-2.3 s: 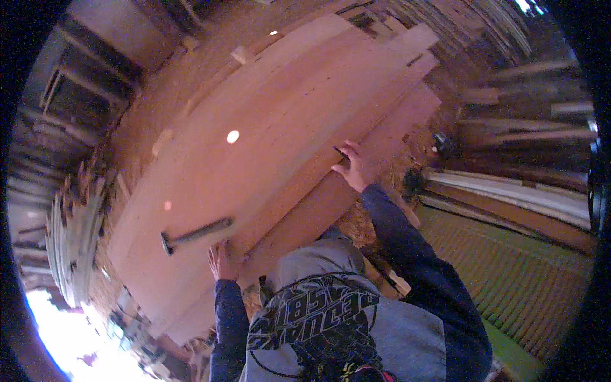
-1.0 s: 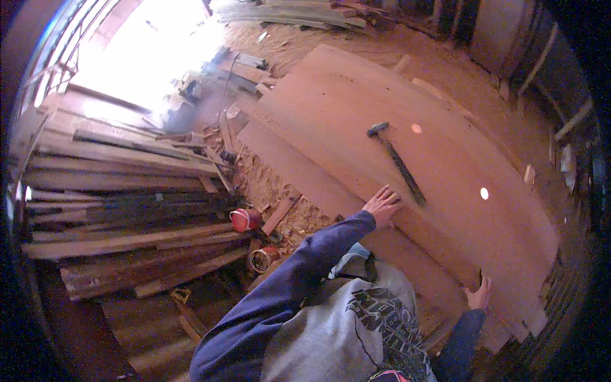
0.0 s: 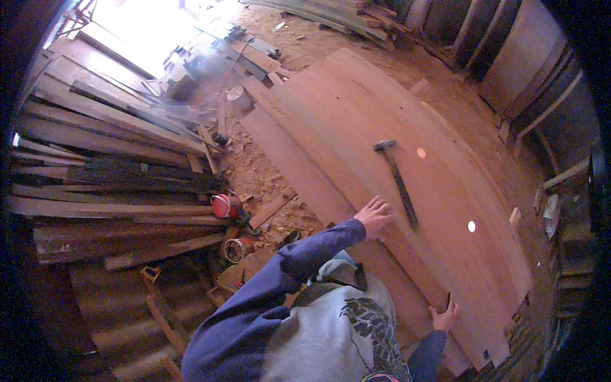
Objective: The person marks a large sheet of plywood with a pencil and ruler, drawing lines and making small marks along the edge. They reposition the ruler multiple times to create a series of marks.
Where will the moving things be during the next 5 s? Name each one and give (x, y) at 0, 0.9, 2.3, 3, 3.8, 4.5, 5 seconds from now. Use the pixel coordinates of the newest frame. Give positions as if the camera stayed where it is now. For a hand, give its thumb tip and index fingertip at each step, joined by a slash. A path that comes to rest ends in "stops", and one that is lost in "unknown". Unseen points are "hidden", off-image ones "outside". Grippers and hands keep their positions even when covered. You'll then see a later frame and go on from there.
long narrow wooden straightedge plank: (409, 256) (396, 258) (399, 261) (401, 253) (408, 248) stops
left hand: (384, 238)/(403, 215) outside (333, 199)/(322, 183) (342, 201)/(337, 178) (354, 202)/(365, 176) (358, 199)/(369, 171) (358, 198)/(370, 171)

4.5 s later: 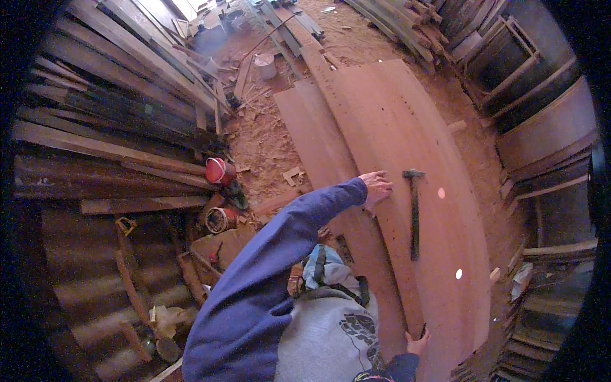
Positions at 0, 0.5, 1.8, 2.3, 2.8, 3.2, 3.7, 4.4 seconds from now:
long narrow wooden straightedge plank: (402, 269) (402, 271) (398, 262) (398, 258) (392, 252) (393, 253) (393, 246) (385, 220)
black pencil: (424, 329) (422, 330) (407, 265) (407, 259) (405, 264) (407, 264) (407, 258) hidden
left hand: (370, 214)/(388, 191) (370, 213)/(389, 191) (385, 217)/(391, 217) (380, 216)/(394, 211) (362, 206)/(377, 173) (363, 204)/(378, 177) (362, 202)/(379, 177) (327, 126)/(290, 120)
right hand: (405, 335)/(426, 327) (405, 336)/(426, 328) (388, 271)/(412, 258) (389, 269)/(412, 256) (388, 275)/(408, 261) (390, 275)/(409, 262) (386, 265)/(407, 252) (409, 217)/(412, 220)

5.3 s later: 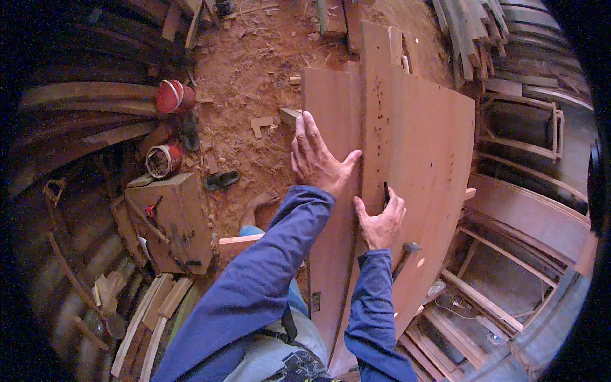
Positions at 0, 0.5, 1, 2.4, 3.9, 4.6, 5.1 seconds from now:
long narrow wooden straightedge plank: (355, 282) (355, 279) (356, 280) (333, 311) (329, 345) (334, 347) (335, 345)
black pencil: (387, 192) (387, 188) (388, 186) (302, 344) (300, 373) stops
left hand: (355, 152)/(303, 111) (352, 150)/(304, 108) (353, 148)/(306, 106) (379, 122)/(385, 85) (321, 361)/(338, 360) (325, 362)/(341, 361) (327, 360)/(343, 359)
right hand: (355, 199)/(390, 188) (357, 196)/(389, 187) (357, 193)/(389, 186) (311, 343)/(302, 337) (308, 373)/(303, 370) stops

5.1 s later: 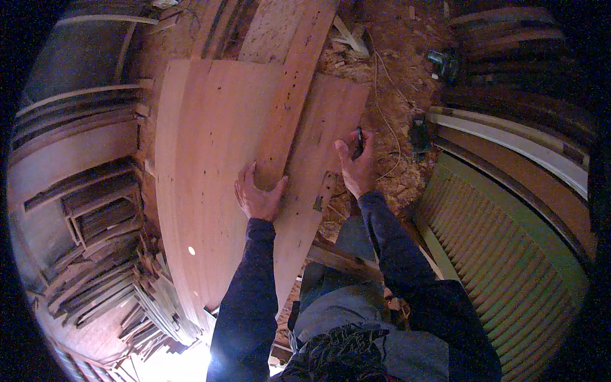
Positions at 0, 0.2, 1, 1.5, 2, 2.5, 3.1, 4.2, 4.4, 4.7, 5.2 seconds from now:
long narrow wooden straightedge plank: (264, 197) (263, 198) (258, 206) (262, 205) (257, 209) (256, 210) (256, 227) (262, 274) (264, 269) (245, 295) (236, 322)
black pencil: (360, 139) (360, 140) (329, 52) (331, 55) (321, 61) (323, 60) (327, 54) (355, 6) outside (281, 81) (230, 304)
left hand: (282, 179)/(253, 164) (283, 180)/(253, 164) (286, 181)/(254, 167) (285, 182)/(254, 167) (282, 184)/(252, 169) (281, 185)/(250, 170) (249, 233)/(233, 227) (261, 314)/(245, 314) (263, 312)/(246, 310) (260, 315)/(243, 313) (249, 337)/(241, 339)
right hand: (336, 142)/(353, 136) (336, 143)/(352, 137) (307, 61)/(328, 58) (313, 70)/(326, 61) (300, 71)/(314, 66) (302, 70)/(313, 65) (309, 66)/(324, 60) (344, 15)/(368, 12) (340, 12)/(361, 0) (275, 102)/(274, 85) (232, 306)/(232, 299)

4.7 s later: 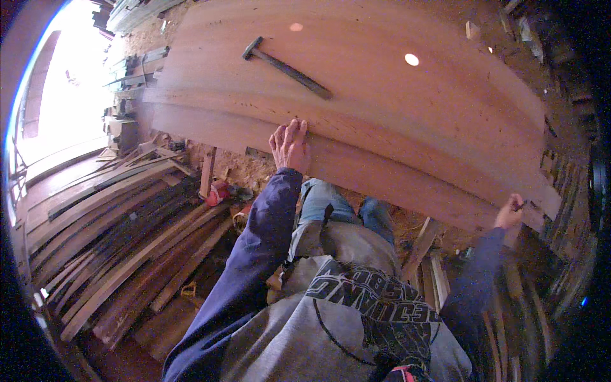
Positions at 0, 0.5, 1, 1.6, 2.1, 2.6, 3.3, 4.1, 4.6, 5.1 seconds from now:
long narrow wooden straightedge plank: (361, 138) (296, 116) (296, 116) (307, 113) (256, 116) (260, 107) (278, 104) (306, 104) (325, 125) (325, 125)
black pencil: (520, 205) (379, 134) (296, 99) (286, 97) (206, 92) (206, 89) (204, 88) (203, 89) (200, 92) (327, 166)
left hand: (301, 146)/(302, 122) (226, 123)/(217, 110) (225, 107)/(211, 100) (217, 109)/(209, 102) (197, 112)/(186, 105) (195, 111)/(185, 105) (194, 112)/(185, 106) (193, 113)/(184, 107) (192, 114)/(182, 108) (182, 109)/(177, 106)
right hand: (512, 196)/(516, 195) (360, 127)/(368, 126) (288, 110)/(294, 94) (276, 112)/(283, 89) (207, 109)/(204, 81) (207, 105)/(205, 83) (205, 104)/(202, 84) (205, 105)/(202, 85) (200, 108)/(200, 82) (320, 155)/(319, 162)

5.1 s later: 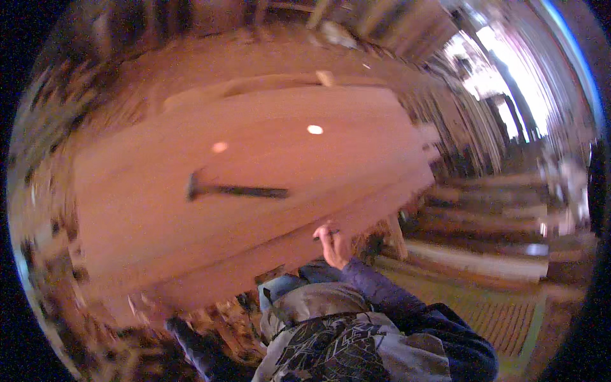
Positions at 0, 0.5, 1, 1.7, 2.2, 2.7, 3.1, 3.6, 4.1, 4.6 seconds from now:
long narrow wooden straightedge plank: (291, 222) (291, 222) (304, 189) (309, 192) (313, 190) (315, 189) (322, 192) (321, 193) (322, 194) (305, 200)
black pencil: (327, 233) (379, 244) (416, 204) (423, 168) (405, 175) (423, 168) (412, 172) (407, 176) (401, 180) (388, 179)
left hand: (143, 285)/(131, 285) (307, 207)/(303, 189) (282, 208)/(280, 187) (286, 200)/(280, 195) (288, 209)/(291, 189) (292, 210)/(289, 188) (301, 209)/(296, 187) (300, 209)/(299, 186) (296, 207)/(292, 190) (215, 243)/(210, 223)
right hand: (320, 230)/(316, 237) (380, 235)/(373, 235) (418, 197)/(416, 199) (423, 165)/(423, 171) (402, 172)/(405, 175) (425, 166)/(426, 171) (409, 168)/(411, 171) (386, 182)/(386, 184) (402, 177)/(404, 183) (384, 178)/(387, 182)

